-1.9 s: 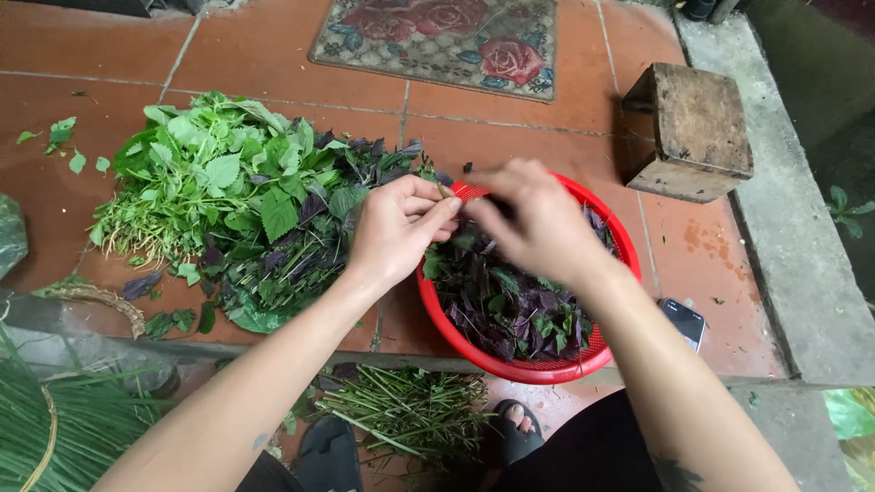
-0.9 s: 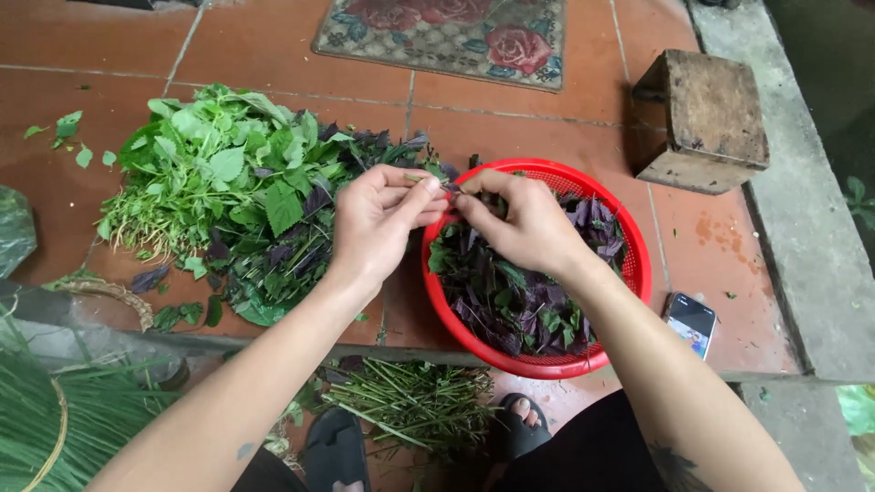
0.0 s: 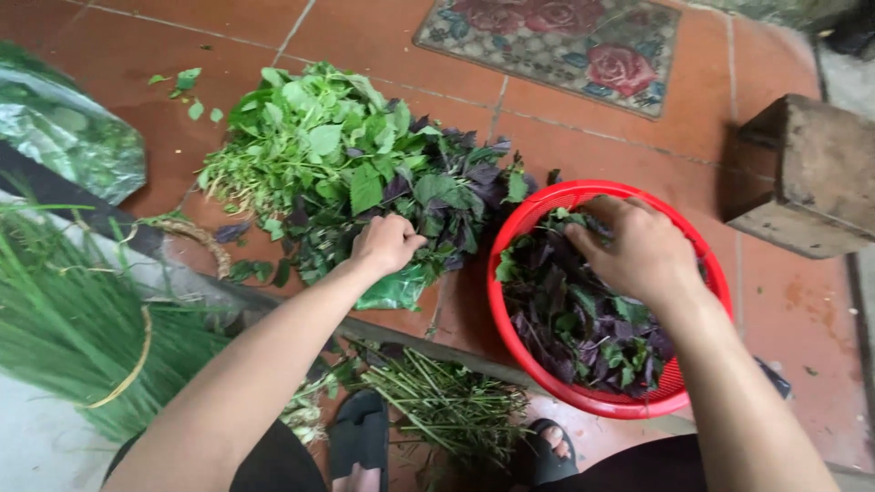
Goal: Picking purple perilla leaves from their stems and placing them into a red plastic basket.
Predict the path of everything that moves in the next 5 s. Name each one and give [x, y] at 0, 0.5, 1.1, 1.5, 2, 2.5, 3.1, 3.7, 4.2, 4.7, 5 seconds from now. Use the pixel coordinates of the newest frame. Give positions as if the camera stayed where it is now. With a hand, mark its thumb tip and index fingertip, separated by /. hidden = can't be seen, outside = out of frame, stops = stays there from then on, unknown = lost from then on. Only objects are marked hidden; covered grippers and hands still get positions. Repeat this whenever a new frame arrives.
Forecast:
thin perilla sprig: [424, 235] [479, 229] [497, 258] [484, 262] [505, 249] [512, 250] hidden hidden hidden hidden hidden
short purple perilla sprig: hidden hidden hidden hidden hidden hidden hidden [432, 187] [427, 189] [522, 230] hidden
left hand: [420, 238]/[413, 251] [463, 236]/[459, 243] [481, 263]/[480, 273] [496, 237]/[496, 245] [501, 262]/[469, 240] [496, 251]/[481, 264] [470, 380]/[470, 364] [382, 199]/[417, 162] [396, 193]/[397, 195] [513, 234]/[516, 237] [475, 393]/[466, 400]
right hand: [568, 230]/[581, 209] [526, 226]/[511, 204] [594, 191]/[607, 179] [510, 261]/[505, 248] [529, 257]/[528, 254] [605, 240]/[598, 197] [598, 252]/[599, 238] [571, 263]/[576, 235] [575, 263]/[578, 239] [533, 238]/[535, 231] [600, 254]/[599, 249]

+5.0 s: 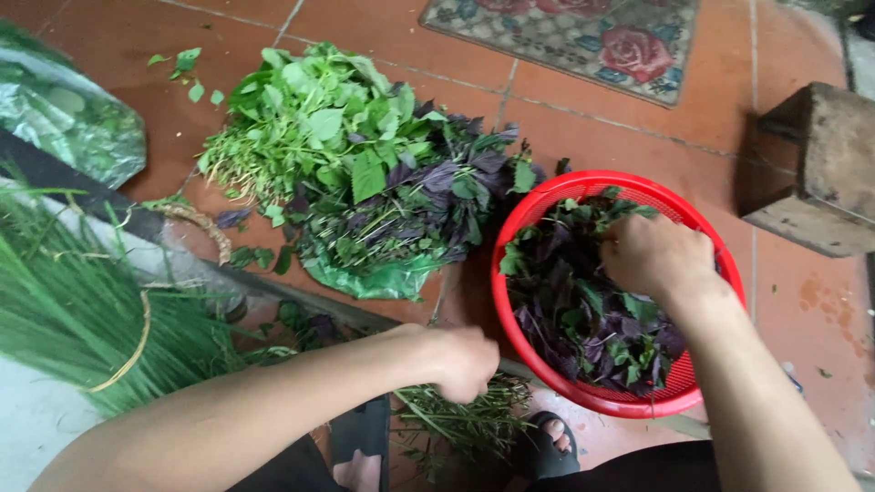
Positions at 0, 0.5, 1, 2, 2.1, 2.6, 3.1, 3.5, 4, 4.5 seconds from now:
long perilla stem with purple leaves: hidden [389, 213] [447, 126] [500, 254] [502, 258] [490, 272] [493, 289] [494, 269] [500, 326] [524, 287]
left hand: [476, 387]/[466, 394] [387, 230]/[381, 226] [395, 156]/[405, 143] [486, 254]/[483, 254] [491, 255]/[488, 262] [498, 243]/[495, 237] [495, 243]/[480, 258] [472, 217]/[470, 238] [520, 306]/[515, 336] [512, 274]/[505, 301]
right hand: [609, 249]/[608, 244] [585, 247]/[590, 224] [572, 237]/[579, 219] [518, 252]/[519, 254] [520, 253]/[524, 254] [563, 238]/[546, 231] [631, 221]/[633, 220] [556, 282]/[543, 297] [538, 298]/[539, 317] [592, 215]/[576, 210]

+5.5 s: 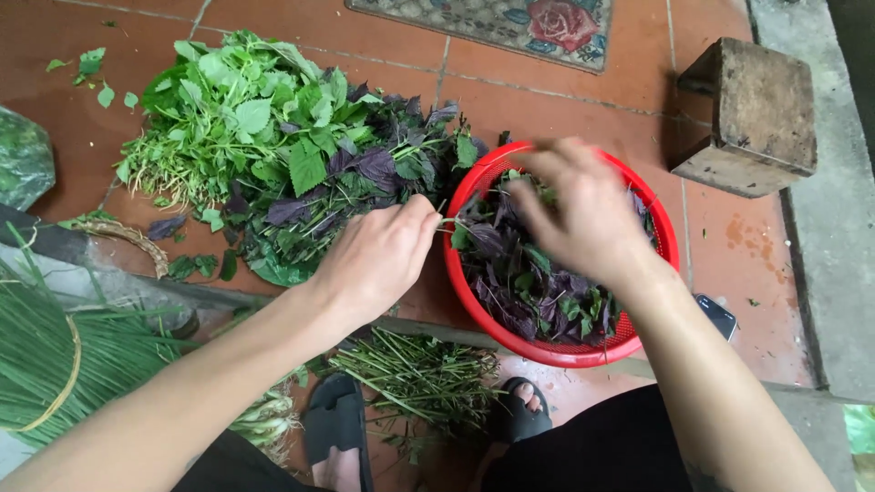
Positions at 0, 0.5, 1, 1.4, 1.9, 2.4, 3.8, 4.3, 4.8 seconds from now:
long perilla stem with purple leaves: [448, 221] [448, 316] hidden hidden hidden hidden hidden hidden hidden
thick branching perilla stem: [414, 146] [414, 146] [414, 146] [414, 146] [401, 154] [441, 172] [369, 156] [358, 145] [356, 108]
left hand: [434, 226]/[428, 237] [432, 317]/[431, 327] [349, 208]/[340, 210] [349, 192]/[349, 185] [334, 195]/[335, 192] [428, 225]/[429, 221] [327, 201]/[322, 191] [329, 198]/[327, 175] [327, 147]/[335, 155]
right hand: [518, 191]/[509, 165] [519, 198]/[528, 193] [528, 253]/[536, 227] [514, 241]/[524, 214] [516, 249]/[521, 223] [454, 218]/[442, 209] [506, 247]/[514, 225] stops

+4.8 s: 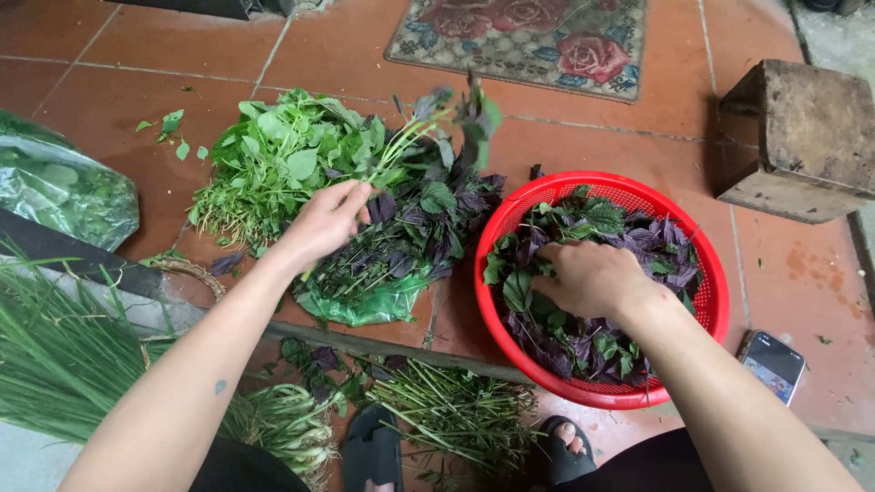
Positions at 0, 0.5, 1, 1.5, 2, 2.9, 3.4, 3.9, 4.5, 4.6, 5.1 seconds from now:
thick branching perilla stem: [390, 156] [462, 192] [469, 209] [487, 209] [450, 222] [460, 277] [472, 278] [476, 238] [477, 230] [478, 229] [477, 256]
left hand: [365, 189]/[373, 195] [441, 225]/[435, 261] [452, 234]/[450, 273] [451, 255]/[436, 283] [440, 236]/[442, 240] [471, 275]/[455, 290] [472, 274]/[459, 301] [453, 246]/[459, 264] [459, 247]/[465, 258] [458, 247]/[464, 258] [455, 274]/[455, 290]
right hand: [535, 281]/[540, 256] [478, 241]/[470, 205] [478, 246]/[480, 239] [516, 229]/[526, 225] [471, 258]/[472, 252] [490, 269]/[476, 238] [485, 275]/[497, 271] [497, 274]/[494, 262] [493, 251]/[474, 269] [488, 257]/[473, 271] [605, 242]/[625, 221]

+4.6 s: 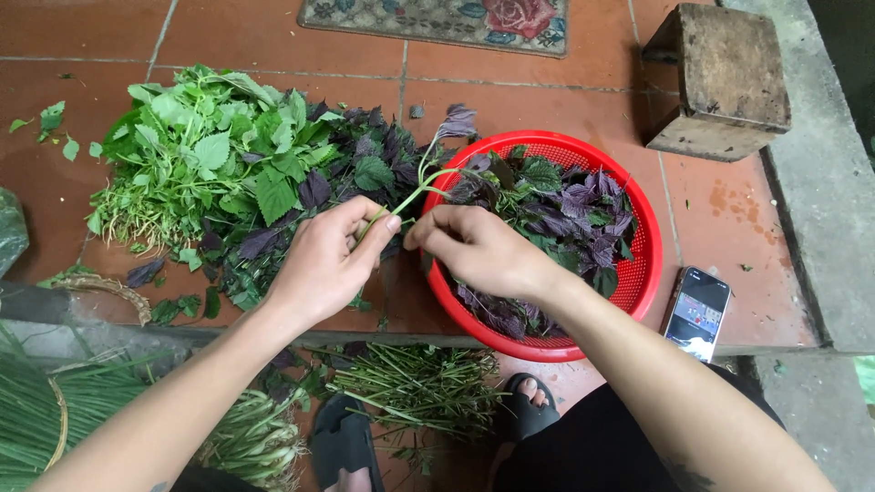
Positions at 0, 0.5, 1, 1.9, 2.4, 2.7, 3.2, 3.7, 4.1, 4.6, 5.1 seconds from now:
thick branching perilla stem: [407, 202] [410, 232] [408, 237] [406, 205] [396, 191] [405, 220] [420, 242] [407, 219] [393, 232] [405, 219] [388, 232]
left hand: [385, 224]/[394, 235] [387, 253]/[389, 270] [398, 254]/[398, 277] [395, 231]/[393, 242] [386, 213]/[392, 232] [382, 234]/[400, 229] [402, 238]/[418, 241] [396, 222]/[392, 243] [399, 234]/[397, 260] [389, 230]/[390, 260] [397, 243]/[383, 268]
right hand: [418, 231]/[407, 247] [539, 201]/[557, 178] [452, 213]/[462, 216] [426, 230]/[429, 234] [455, 227]/[474, 240] [526, 174]/[530, 143] [435, 245]/[441, 247] [444, 210]/[439, 202] [424, 233]/[435, 231] [521, 178]/[514, 160] [431, 236]/[444, 237]

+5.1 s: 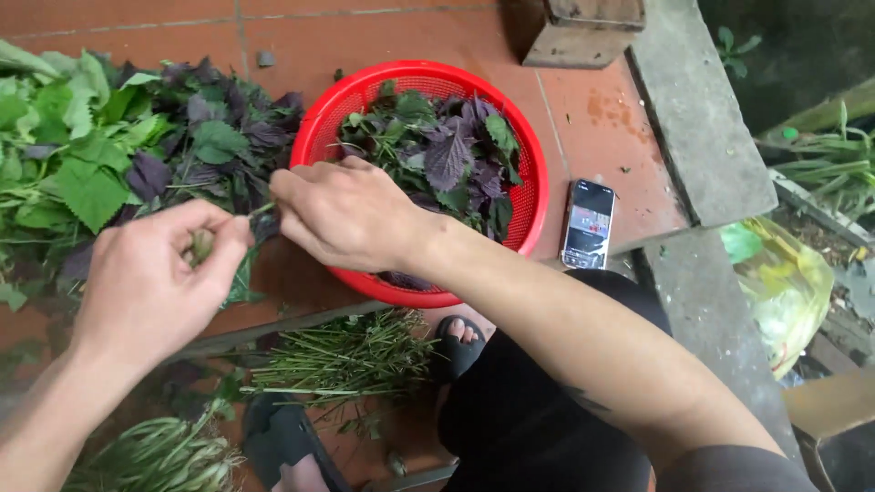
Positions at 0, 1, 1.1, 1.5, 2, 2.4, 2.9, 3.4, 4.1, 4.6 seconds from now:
thick branching perilla stem: [253, 215] [375, 380] stops
slender perilla sprig with dark leaves: hidden hidden hidden [202, 184] [243, 170] [284, 195] [259, 208] hidden hidden hidden
left hand: [242, 230]/[234, 263] [158, 239]/[139, 231] [140, 231]/[115, 207] [207, 202]/[200, 196] [229, 187]/[235, 179] [251, 223]/[256, 207] [248, 208]/[246, 208] [324, 294]/[330, 300] [190, 210]/[184, 195] [191, 197]/[198, 194]
right hand: [278, 214]/[298, 210] [346, 165]/[356, 93] [343, 165]/[352, 104] [323, 170]/[328, 125] [281, 211]/[227, 121] [315, 166]/[297, 139] [286, 199]/[282, 199] [377, 146]/[386, 141] [326, 188]/[323, 154] [234, 190]/[212, 164]

